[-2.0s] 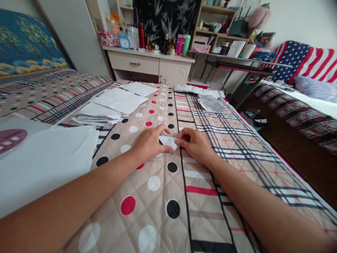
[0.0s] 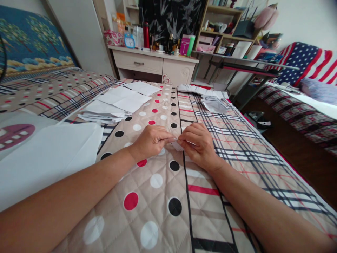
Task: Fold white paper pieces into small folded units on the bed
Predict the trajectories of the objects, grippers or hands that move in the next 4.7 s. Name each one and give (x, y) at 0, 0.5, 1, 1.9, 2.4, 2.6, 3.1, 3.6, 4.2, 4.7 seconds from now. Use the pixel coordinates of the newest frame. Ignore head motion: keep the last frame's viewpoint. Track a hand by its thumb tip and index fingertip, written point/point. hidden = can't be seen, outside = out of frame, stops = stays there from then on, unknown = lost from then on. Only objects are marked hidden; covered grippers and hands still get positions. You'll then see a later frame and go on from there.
small folded white paper: (176, 143) (180, 138) (178, 137) (175, 140) (172, 134) (174, 129) (174, 124) (179, 138) (182, 149) (181, 145)
left hand: (175, 140)/(177, 143) (176, 135)/(174, 141) (175, 133)/(175, 134) (173, 134)/(174, 137) (177, 132)/(174, 125) (179, 134)/(174, 142) (173, 127)/(167, 135) (174, 135)/(165, 143) (177, 144)/(165, 149) (175, 139)/(165, 146)
right hand: (179, 140)/(179, 144) (179, 135)/(184, 132) (177, 136)/(181, 134) (183, 131)/(182, 142) (182, 130)/(186, 147) (186, 127)/(186, 144) (178, 132)/(185, 148) (179, 132)/(189, 145) (183, 127)/(192, 143) (183, 127)/(189, 143)

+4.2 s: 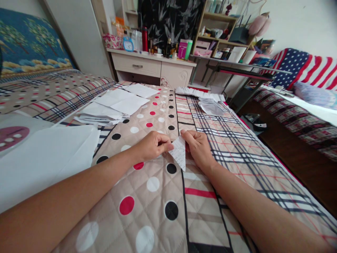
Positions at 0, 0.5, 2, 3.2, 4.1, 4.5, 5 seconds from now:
small folded white paper: (179, 151) (178, 147) (175, 132) (179, 143) (173, 132) stops
left hand: (174, 147)/(162, 151) (172, 142)/(162, 148) (169, 132)/(168, 139) (171, 145)/(180, 137) (171, 141)/(168, 138) (172, 143)/(168, 141) (174, 137)/(172, 136)
right hand: (180, 130)/(189, 145) (180, 130)/(186, 146) (181, 130)/(178, 139) (175, 144)/(178, 145) (178, 130)/(177, 144) (174, 137)/(176, 127) (175, 137)/(176, 142)

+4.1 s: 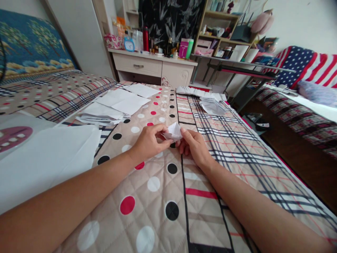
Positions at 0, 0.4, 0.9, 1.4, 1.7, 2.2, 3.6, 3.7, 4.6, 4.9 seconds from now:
small folded white paper: (173, 132) (172, 132) (173, 133) (173, 132) (172, 132) (172, 135) (173, 139) (172, 139) (166, 148) (166, 150)
left hand: (171, 141)/(168, 137) (173, 143)/(168, 140) (175, 137)/(173, 136) (176, 139)/(172, 136) (177, 139)/(173, 135) (179, 139)/(174, 131) (177, 138)/(174, 138) (176, 138)/(173, 138) (174, 137)/(171, 138) (174, 136)/(170, 141)
right hand: (179, 130)/(177, 144) (175, 136)/(177, 126) (176, 137)/(177, 142) (174, 137)/(176, 140) (173, 137)/(176, 141) (174, 137)/(177, 144) (174, 137)/(177, 146) (173, 137)/(177, 146) (167, 143)/(177, 153) (166, 146)/(178, 158)

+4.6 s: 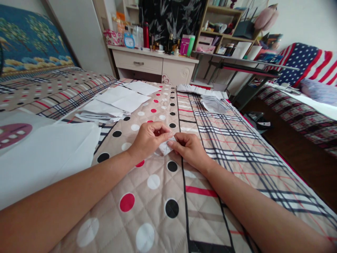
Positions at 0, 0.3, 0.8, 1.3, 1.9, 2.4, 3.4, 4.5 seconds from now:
small folded white paper: (166, 146) (166, 147) (177, 127) (174, 130) (175, 135) (180, 132) (175, 135) (171, 145)
left hand: (174, 135)/(172, 136) (175, 134)/(171, 139) (181, 131)/(173, 137) (177, 133)/(166, 142) (179, 137)/(168, 144) (178, 135)/(168, 144) (179, 129)/(170, 141) (174, 122)/(165, 142)
right hand: (168, 141)/(177, 151) (166, 144)/(178, 156) (179, 128)/(183, 143) (174, 131)/(181, 143) (178, 129)/(181, 139) (185, 127)/(185, 135) (180, 130)/(183, 142) (176, 137)/(182, 149)

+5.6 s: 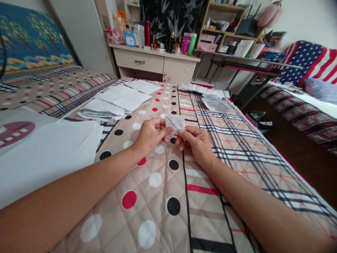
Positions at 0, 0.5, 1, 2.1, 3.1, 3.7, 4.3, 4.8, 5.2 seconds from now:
small folded white paper: (175, 124) (174, 128) (174, 133) (175, 136) (173, 138) (171, 137) (173, 139) (176, 137) (177, 138)
left hand: (178, 127)/(171, 129) (172, 123)/(167, 133) (175, 126)/(176, 126) (174, 132)/(178, 130) (173, 133)/(176, 132) (168, 132)/(172, 130) (170, 134)/(172, 135) (169, 133)/(172, 132) (170, 139)/(171, 138)
right hand: (178, 130)/(179, 140) (172, 134)/(174, 143) (177, 130)/(176, 129) (181, 131)/(179, 133) (181, 133)/(178, 135) (188, 129)/(185, 130) (180, 136)/(178, 138) (185, 132)/(182, 134) (181, 134)/(178, 130)

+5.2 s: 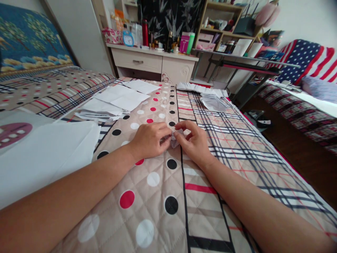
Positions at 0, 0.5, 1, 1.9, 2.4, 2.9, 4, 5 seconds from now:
small folded white paper: (175, 138) (173, 138) (169, 131) (170, 132) (168, 133) (169, 131) (172, 135) (173, 134)
left hand: (168, 138)/(169, 137) (170, 143)/(165, 139) (165, 134)/(159, 134) (165, 134)/(168, 135) unknown
right hand: (179, 133)/(176, 130) (185, 135)/(178, 135) (178, 135)/(176, 134) (176, 139)/(176, 138) (174, 136)/(175, 137) (176, 136)/(178, 142) (172, 137)/(173, 138) (173, 133)/(178, 123)

